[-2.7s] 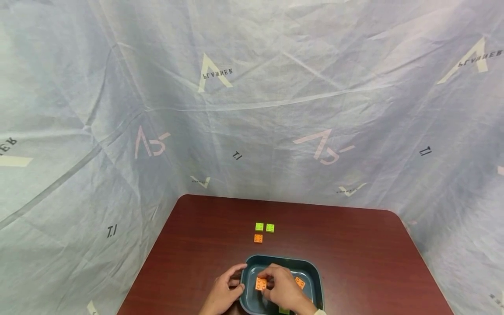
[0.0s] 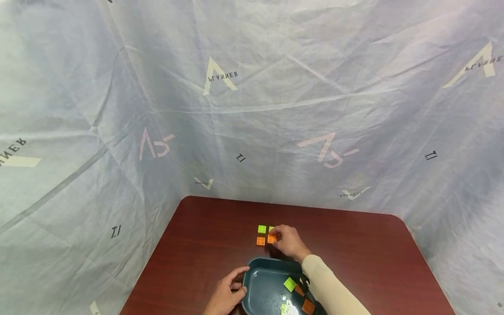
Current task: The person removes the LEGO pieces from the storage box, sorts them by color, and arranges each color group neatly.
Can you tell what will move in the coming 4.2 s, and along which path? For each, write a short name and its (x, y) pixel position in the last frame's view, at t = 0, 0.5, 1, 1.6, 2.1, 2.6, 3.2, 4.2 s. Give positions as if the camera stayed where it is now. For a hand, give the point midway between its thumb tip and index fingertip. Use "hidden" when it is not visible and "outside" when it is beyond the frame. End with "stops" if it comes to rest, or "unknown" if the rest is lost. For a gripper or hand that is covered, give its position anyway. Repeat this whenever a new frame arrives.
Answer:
right hand: (273, 240) (273, 242) (272, 240) (272, 241) (273, 241) (273, 238) (278, 244) (288, 282)

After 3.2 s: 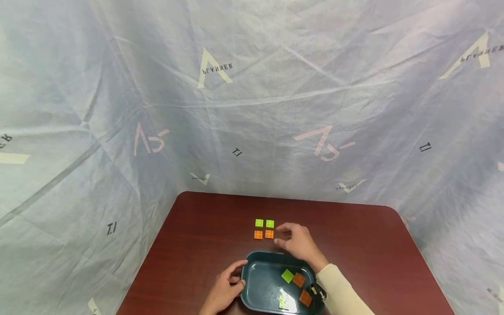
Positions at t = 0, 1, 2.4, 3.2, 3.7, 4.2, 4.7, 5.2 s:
lime green square LEGO brick: (287, 276) (287, 276) (285, 280) (282, 270) (285, 263) (288, 254) (287, 243) (287, 237)
right hand: (275, 238) (285, 275) (284, 284) (281, 274) (285, 267) (287, 257) (288, 247) (288, 240)

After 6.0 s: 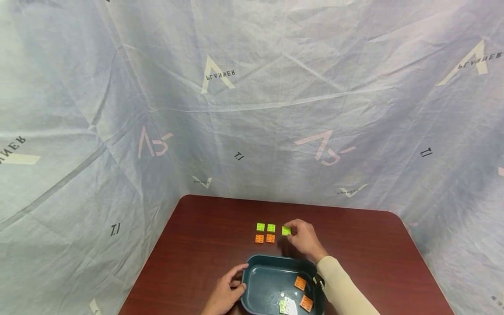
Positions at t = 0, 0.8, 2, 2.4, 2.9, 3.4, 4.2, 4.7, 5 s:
right hand: (287, 233) (285, 230) (284, 230) (284, 230) (285, 227) (288, 223) (291, 233) (295, 251) (294, 260)

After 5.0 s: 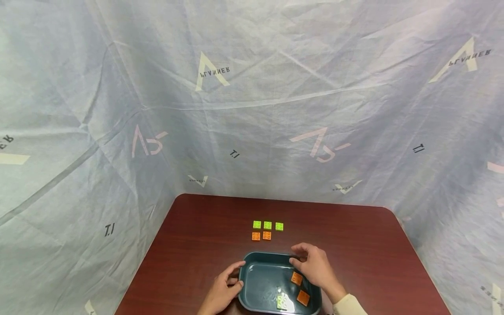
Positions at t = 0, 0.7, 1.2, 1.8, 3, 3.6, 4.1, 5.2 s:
orange square LEGO brick: (296, 278) hidden hidden hidden (287, 277) (288, 268) (289, 256) (286, 233)
right hand: (291, 257) (287, 271) (286, 274) (288, 279) (284, 278) (286, 270) (286, 258) (286, 235)

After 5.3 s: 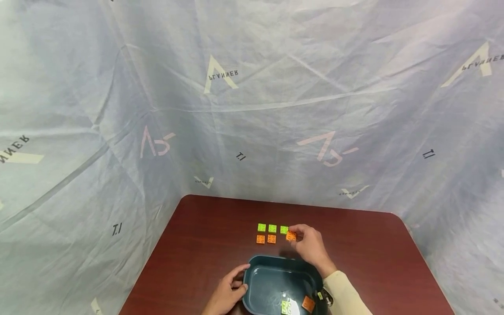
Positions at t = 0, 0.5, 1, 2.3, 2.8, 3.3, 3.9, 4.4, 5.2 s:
right hand: (291, 237) (288, 236) (284, 235) (283, 240) (282, 240) (283, 235) (287, 237) (286, 250) (285, 297)

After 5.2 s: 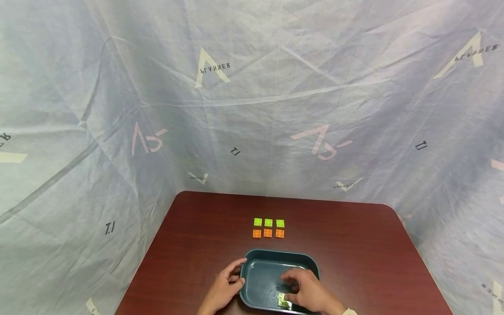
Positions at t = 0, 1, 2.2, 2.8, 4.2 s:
lime green square LEGO brick: (283, 299) (283, 300) (282, 282) (285, 269) (294, 231)
right hand: (281, 290) (280, 301) (278, 285) (283, 272) (294, 233)

